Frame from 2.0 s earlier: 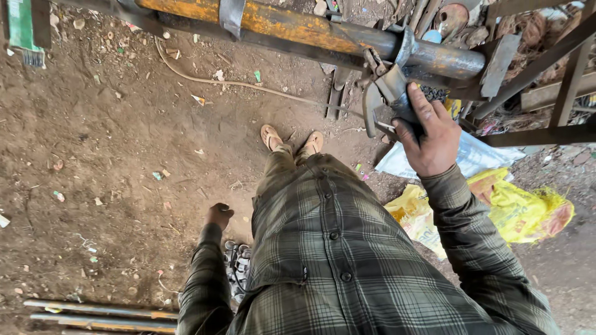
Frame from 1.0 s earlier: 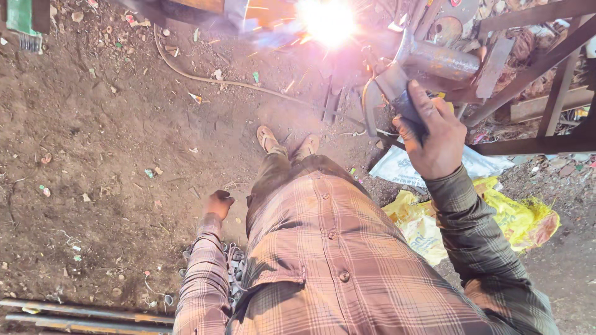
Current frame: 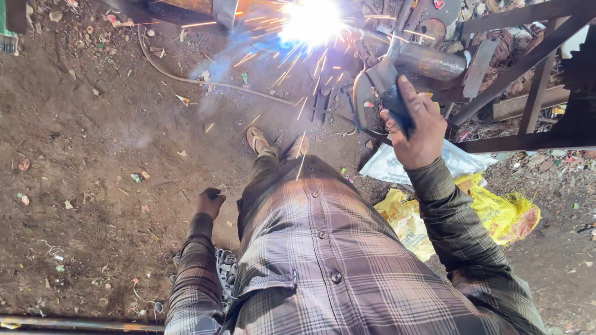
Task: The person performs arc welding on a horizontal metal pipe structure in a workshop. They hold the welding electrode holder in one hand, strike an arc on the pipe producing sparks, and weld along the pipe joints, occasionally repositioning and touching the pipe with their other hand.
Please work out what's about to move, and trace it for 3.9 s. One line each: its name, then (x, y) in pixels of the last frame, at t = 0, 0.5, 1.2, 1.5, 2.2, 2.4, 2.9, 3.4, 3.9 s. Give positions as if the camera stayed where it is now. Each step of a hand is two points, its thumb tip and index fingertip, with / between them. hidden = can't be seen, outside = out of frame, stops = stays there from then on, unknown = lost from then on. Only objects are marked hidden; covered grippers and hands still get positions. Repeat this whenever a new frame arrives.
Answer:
welding electrode holder: (386, 84) (386, 85) (387, 82) (387, 82) (385, 81) (387, 81) (385, 81) (386, 81) (399, 84)
left hand: (233, 187)/(226, 180) (235, 187)/(228, 179) (235, 187)/(228, 181) (234, 187)/(228, 181) (235, 185)/(228, 179) (234, 185)/(227, 178) (235, 183)/(227, 177) (237, 183)/(230, 177) (238, 176)/(230, 167)
right hand: (383, 114)/(403, 77) (384, 114)/(405, 75) (384, 113)/(406, 75) (383, 113)/(406, 74) (383, 112)/(405, 74) (384, 112)/(405, 74) (381, 111)/(403, 73) (382, 111)/(403, 73) (397, 112)/(420, 78)

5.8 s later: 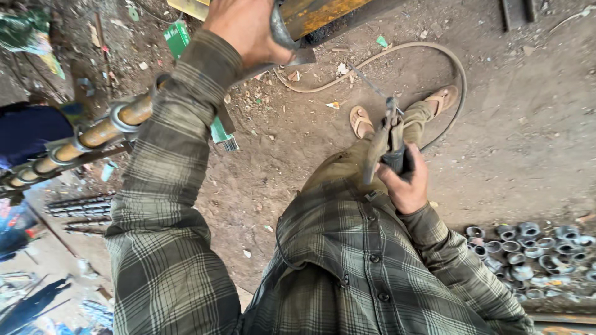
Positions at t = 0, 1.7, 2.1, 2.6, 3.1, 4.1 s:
welding electrode holder: (391, 140) (339, 116) (340, 114) (368, 119) outside outside
short dark welding electrode: (370, 84) hidden hidden hidden outside hidden
rusty yellow pipe with collars: (312, 13) (336, 29) (338, 26) (317, 12) (261, 46) (264, 55)
left hand: (290, 60)/(278, 1) (287, 49)/(270, 10) (288, 49)/(269, 15) (300, 51)/outside (262, 76)/(239, 33) (263, 82)/(241, 51)
right hand: (378, 166)/(390, 145) (327, 145)/(341, 122) (327, 143)/(343, 120) (351, 134)/(372, 112) (416, 34)/outside outside

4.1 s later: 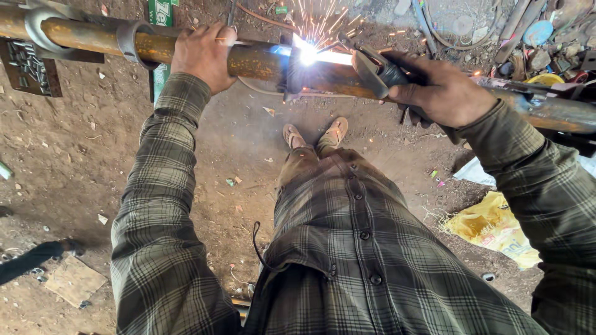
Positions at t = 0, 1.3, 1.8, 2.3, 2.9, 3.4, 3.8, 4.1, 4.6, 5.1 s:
welding electrode holder: (377, 73) (349, 113) (342, 108) (359, 98) (332, 131) (339, 155) (348, 153) (330, 168) (313, 172) (319, 177)
left hand: (236, 73)/(229, 36) (252, 89)/(238, 52) (244, 218)/(233, 208) (248, 191)/(239, 181) (242, 212)/(231, 205) (235, 200)/(227, 193) (119, 115)/(112, 111) (79, 75)/(73, 71) (95, 75)/(88, 68) (92, 70)/(85, 58)
right hand: (394, 95)/(385, 56) (341, 138)/(366, 107) (341, 137)/(358, 98) (354, 119)/(368, 83) (338, 150)/(337, 119) (338, 170)/(343, 144) (336, 162)/(350, 142) (318, 170)/(329, 155) (299, 172)/(310, 160) (305, 177)/(318, 165)

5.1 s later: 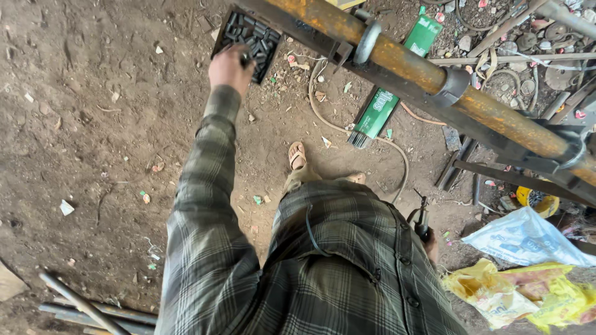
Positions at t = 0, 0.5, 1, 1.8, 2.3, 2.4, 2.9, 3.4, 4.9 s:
welding electrode holder: (422, 223) (419, 217) (423, 228) (439, 251) (505, 187) (509, 181) (509, 175) (519, 181) (526, 145)
short dark welding electrode: (417, 192) (418, 188) (427, 202) (439, 214) (499, 138) (502, 133) hidden hidden hidden
small metal pins: (245, 60) (376, 87) (455, 106) (467, 105) (460, 90) (408, 125) hidden hidden hidden
left hand: (256, 59)/(255, 46) (368, 90)/(376, 75) (458, 113)/(461, 104) (454, 106)/(465, 107) (453, 102)/(477, 102) (408, 135)/(417, 136) (306, 184)/(307, 179) (326, 212)/(325, 204) (299, 234)/(298, 226)
right hand: (408, 220)/(418, 212) (406, 217)/(420, 206) (414, 233)/(423, 226) (429, 260)/(445, 248) (489, 214)/(526, 195) (494, 208)/(530, 186) (499, 198)/(529, 171) (503, 182)/(529, 160) (515, 160)/(548, 129)

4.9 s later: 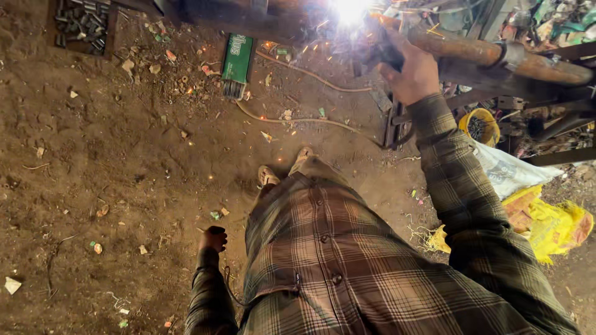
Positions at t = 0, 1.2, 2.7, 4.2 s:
welding electrode holder: (382, 48) (395, 49) (386, 185) (353, 135)
left hand: (236, 223)/(235, 215) (246, 176)/(241, 170) (222, 107)/(212, 106) (301, 101)/(298, 94)
right hand: (381, 67)/(390, 25) (395, 72)/(398, 46) (373, 195)/(392, 171) (361, 163)/(358, 124)

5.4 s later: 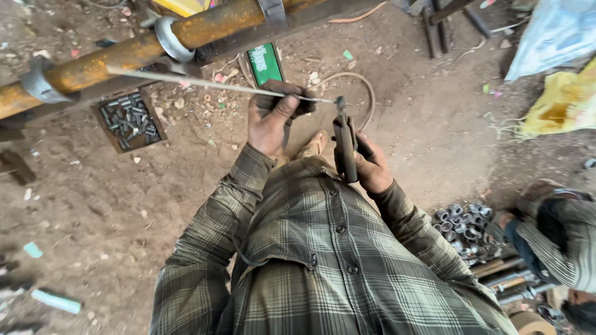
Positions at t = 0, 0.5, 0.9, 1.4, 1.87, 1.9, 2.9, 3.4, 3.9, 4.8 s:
welding electrode holder: (345, 144) (405, 162) (371, 204) (342, 193) (326, 194) (325, 193) (320, 190) (318, 152) (315, 138) (314, 185)
long grey welding electrode: (222, 86) (352, 74) (297, 125) (273, 115) (262, 108) (262, 107) (256, 102) (250, 91) (256, 85) (260, 98)
left hand: (293, 98)/(295, 91) (204, 50)/(179, 23) unknown
right hand: (351, 153)/(344, 134) (399, 170)/(396, 157) (368, 211)/(367, 192) (339, 206)/(348, 182) (321, 207)/(333, 184) (319, 207)/(332, 184) (310, 204)/(330, 178) (317, 175)/(334, 139) (322, 163)/(335, 128) (305, 200)/(329, 173)

